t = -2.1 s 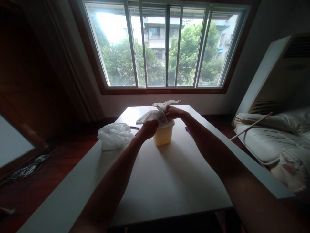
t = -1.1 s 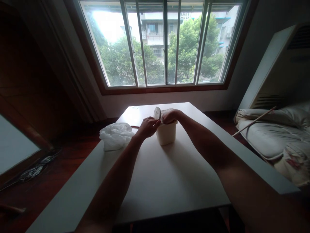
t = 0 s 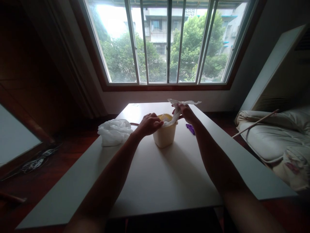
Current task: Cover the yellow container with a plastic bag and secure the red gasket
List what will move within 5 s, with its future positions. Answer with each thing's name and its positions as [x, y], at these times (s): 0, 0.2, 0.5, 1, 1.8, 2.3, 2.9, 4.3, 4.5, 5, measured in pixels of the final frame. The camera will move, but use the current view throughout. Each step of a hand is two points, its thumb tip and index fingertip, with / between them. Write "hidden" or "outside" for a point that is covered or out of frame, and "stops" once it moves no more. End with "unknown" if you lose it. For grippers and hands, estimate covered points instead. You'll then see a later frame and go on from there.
thin translucent plastic bag: [176, 113] [174, 109] [170, 107] [166, 108] [166, 119] [164, 118] [163, 120] [162, 119] [161, 119] [165, 121]
left hand: [164, 122]/[162, 124] [168, 123]/[168, 121] [170, 122]/[167, 126] [151, 108]/[152, 115] [156, 113]/[155, 118] [162, 122]/[167, 121] [147, 111]/[148, 111] [144, 114]/[147, 114] [141, 118]/[144, 119] [155, 115]/[156, 113]
right hand: [178, 101]/[172, 107] [178, 98]/[172, 102] [175, 97]/[166, 101] [180, 102]/[178, 109] [180, 122]/[182, 120] [169, 127]/[166, 124] [178, 124]/[177, 123] [173, 127]/[175, 126] [176, 129]/[176, 128] [178, 135]/[174, 134]

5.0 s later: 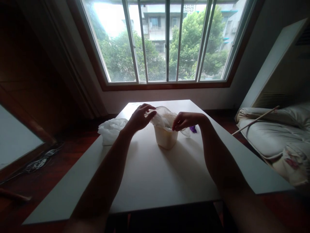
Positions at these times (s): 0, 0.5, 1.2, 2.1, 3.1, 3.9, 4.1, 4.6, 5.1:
yellow plastic container: [166, 135] [166, 135] [166, 135] [166, 135] [166, 135] [167, 131] [166, 129] [161, 129] [168, 126]
thin translucent plastic bag: [164, 119] [168, 121] [168, 125] [166, 121] [161, 132] [161, 133] [162, 131] [159, 132] [165, 129]
left hand: [154, 113]/[155, 112] [165, 116]/[166, 113] [159, 120]/[160, 118] [156, 114]/[157, 111] [148, 120]/[149, 118] [151, 130]/[149, 123] [162, 137]/[156, 126] [160, 138]/[153, 131] [161, 137]/[155, 125]
right hand: [177, 132]/[173, 132] [175, 133]/[171, 134] [166, 122]/[164, 120] [168, 111]/[166, 109] [168, 120]/[165, 113] [170, 136]/[172, 125] [167, 137]/[172, 124] [171, 142]/[173, 139] [165, 143]/[164, 139]

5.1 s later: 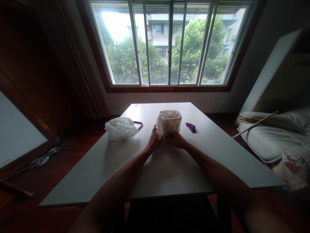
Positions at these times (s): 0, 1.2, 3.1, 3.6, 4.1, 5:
thin translucent plastic bag: [166, 126] [168, 127] [170, 136] stops
crumpled white plastic bag: [121, 129] [121, 129] [134, 124] [160, 134] [159, 135] hidden
left hand: [162, 135]/[157, 124] [164, 136]/[164, 134] [127, 116]/[128, 118] [160, 129]/[157, 135] [165, 137]/[166, 137] unknown
right hand: [166, 140]/[165, 137] [178, 124]/[178, 120] [182, 122]/[184, 116] [171, 130]/[173, 133] [171, 129]/[170, 128] [168, 136]/[165, 135]

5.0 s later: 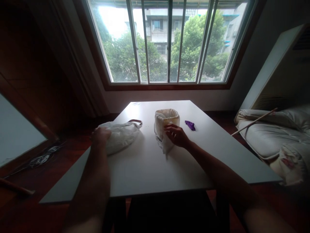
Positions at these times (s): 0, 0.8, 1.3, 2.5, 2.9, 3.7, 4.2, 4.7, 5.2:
red gasket ring: [135, 124] [134, 125] [141, 124] [170, 112] [169, 113] [169, 112] [169, 114] stops
right hand: [166, 133]/[164, 132] [179, 122]/[180, 120] [176, 123]/[177, 117] [175, 123]/[176, 114] [177, 121]/[178, 118] [182, 119]/[178, 114] [181, 120]/[177, 118] [173, 124]/[169, 120] [174, 122]/[172, 120]

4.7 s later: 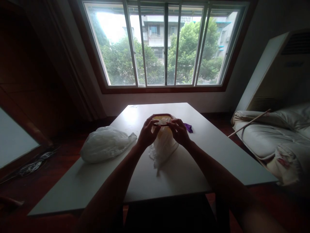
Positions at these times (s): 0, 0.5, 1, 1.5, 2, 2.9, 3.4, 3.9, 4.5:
left hand: [160, 127]/[159, 122] [160, 126]/[160, 124] [158, 125]/[159, 121] [157, 124]/[157, 122] [152, 122]/[153, 122] [156, 124]/[157, 121] [156, 124]/[157, 124] [156, 124]/[156, 119] [156, 123]/[156, 120]
right hand: [170, 127]/[166, 123] [171, 126]/[169, 124] [172, 125]/[169, 123] [174, 124]/[172, 122] [179, 121]/[175, 117] [174, 124]/[172, 123] [173, 124]/[172, 124] [174, 122]/[171, 123] [173, 122]/[169, 121]

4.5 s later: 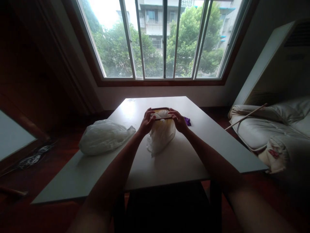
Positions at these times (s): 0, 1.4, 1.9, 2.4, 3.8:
yellow plastic container: [162, 127] [136, 113] [133, 109] stops
thin translucent plastic bag: [161, 133] [135, 117] [134, 112] stops
crumpled white plastic bag: [104, 137] hidden [109, 121] stops
red gasket ring: [160, 113] [137, 103] [132, 101] stops
small purple cloth: [187, 121] [187, 121] [187, 121] [155, 126] [137, 126]
right hand: [172, 114]/[168, 114] [139, 108]/[141, 104] [152, 110]/[154, 107] [152, 134]/[152, 128] [169, 129]/[169, 127]

